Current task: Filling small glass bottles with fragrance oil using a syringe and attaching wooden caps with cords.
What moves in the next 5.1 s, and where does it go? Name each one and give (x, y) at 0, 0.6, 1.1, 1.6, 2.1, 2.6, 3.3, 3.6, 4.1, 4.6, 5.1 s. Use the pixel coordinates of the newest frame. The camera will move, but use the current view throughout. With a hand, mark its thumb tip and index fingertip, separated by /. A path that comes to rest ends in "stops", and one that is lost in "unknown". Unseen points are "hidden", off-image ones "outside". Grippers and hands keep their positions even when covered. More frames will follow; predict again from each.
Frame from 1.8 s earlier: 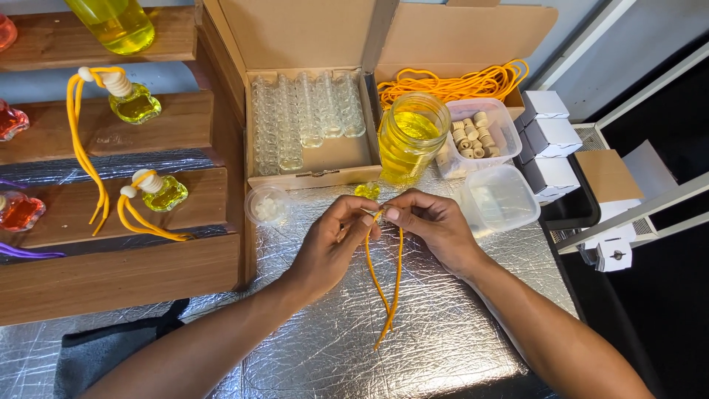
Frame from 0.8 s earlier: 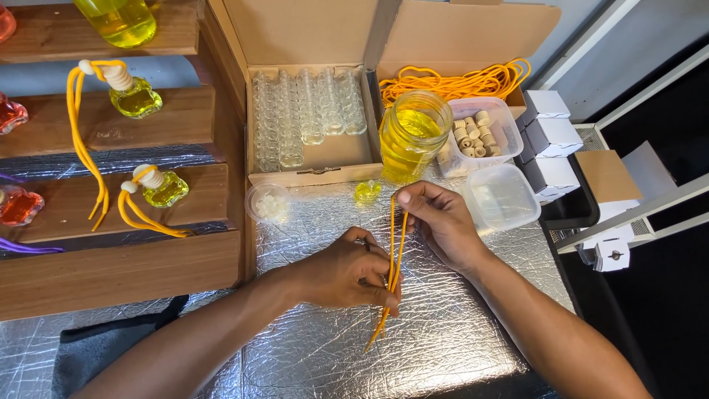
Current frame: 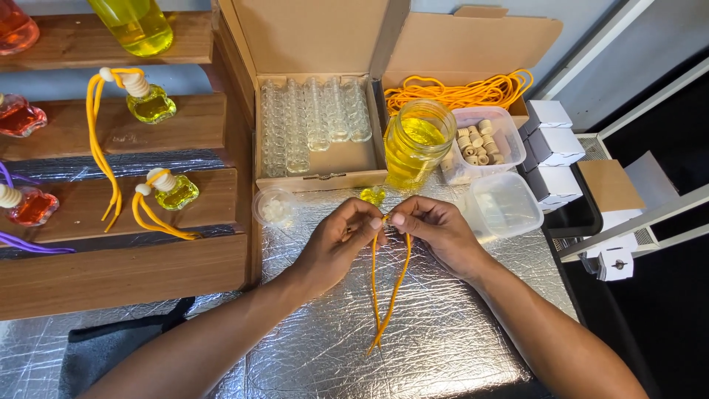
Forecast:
wooden cap with orange cord: (389, 221) (389, 221) (397, 224) (409, 209) (407, 209) (410, 207) (413, 198) (409, 204) (405, 207) stops
small glass bottle of yellow oil: (372, 196) (372, 196) (372, 196) (372, 196) (372, 196) (372, 196) (366, 189) (401, 235) (394, 224) (388, 222) (387, 221)
left hand: (378, 224)/(384, 220) (379, 228)/(387, 216) (386, 229)/(410, 214) (405, 279)/(410, 283) (404, 299)/(401, 298) (372, 223)/(373, 207) (371, 222)/(378, 208) (402, 261)/(401, 253) (388, 243)/(380, 216) (383, 231)/(389, 212) (389, 238)/(391, 210)
right hand: (394, 216)/(391, 219) (395, 217)/(391, 220) (401, 221)/(390, 215) (412, 202)/(403, 203) (406, 200)/(403, 206) (407, 200)/(403, 206) (413, 190)/(412, 195) (410, 199)/(403, 199) (402, 207)/(397, 190) (402, 209)/(397, 191) (397, 215)/(399, 195)

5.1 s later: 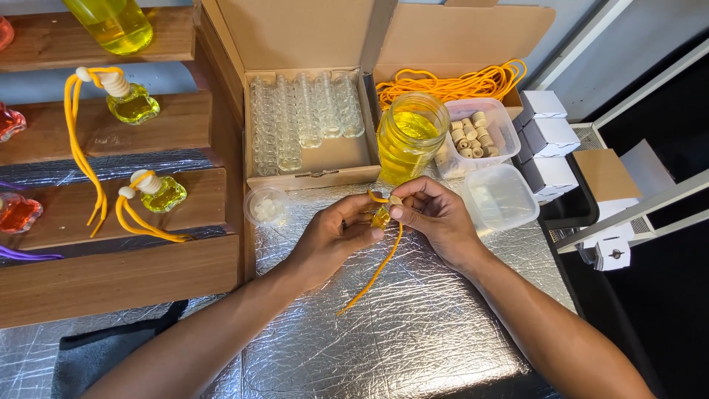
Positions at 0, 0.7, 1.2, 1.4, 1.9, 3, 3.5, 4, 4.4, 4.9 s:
left hand: (383, 235)/(384, 206) (369, 210)/(377, 215) (382, 238)/(372, 210) (378, 227)/(379, 212) (375, 226)/(371, 208) (380, 223)/(382, 212) (383, 241)/(381, 220) (382, 238)/(383, 222) (383, 238)/(386, 226) (383, 239)/(386, 228)
right hand: (391, 211)/(392, 191) (389, 216)/(390, 198) (385, 217)/(387, 202) (386, 215)/(388, 201) (390, 211)/(391, 199) (388, 212)/(389, 201) (387, 212)/(388, 201) (383, 221)/(381, 207) (387, 217)/(380, 206) (383, 224)/(382, 212)

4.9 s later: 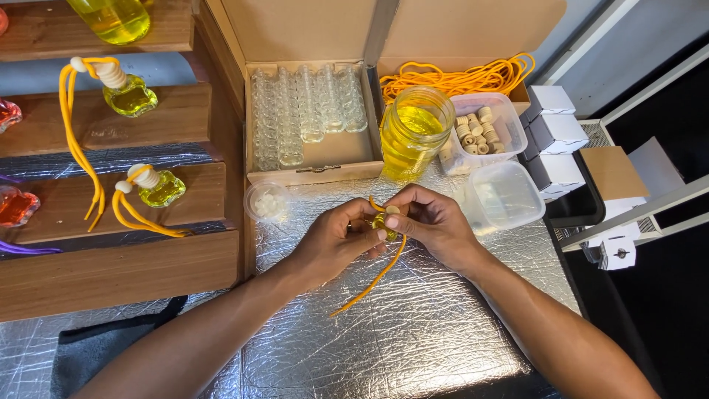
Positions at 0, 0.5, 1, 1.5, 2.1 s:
wooden cap with orange cord: (392, 213) (394, 214) (394, 217) (399, 242) (378, 213)
left hand: (385, 236)/(388, 224) (385, 243)/(380, 231) (383, 239)/(374, 234) (367, 228)/(386, 211) (366, 215)/(373, 198)
right hand: (385, 220)/(384, 209) (386, 224)/(389, 212) (387, 227)/(390, 212) (392, 220)/(382, 192) (382, 230)/(376, 200)

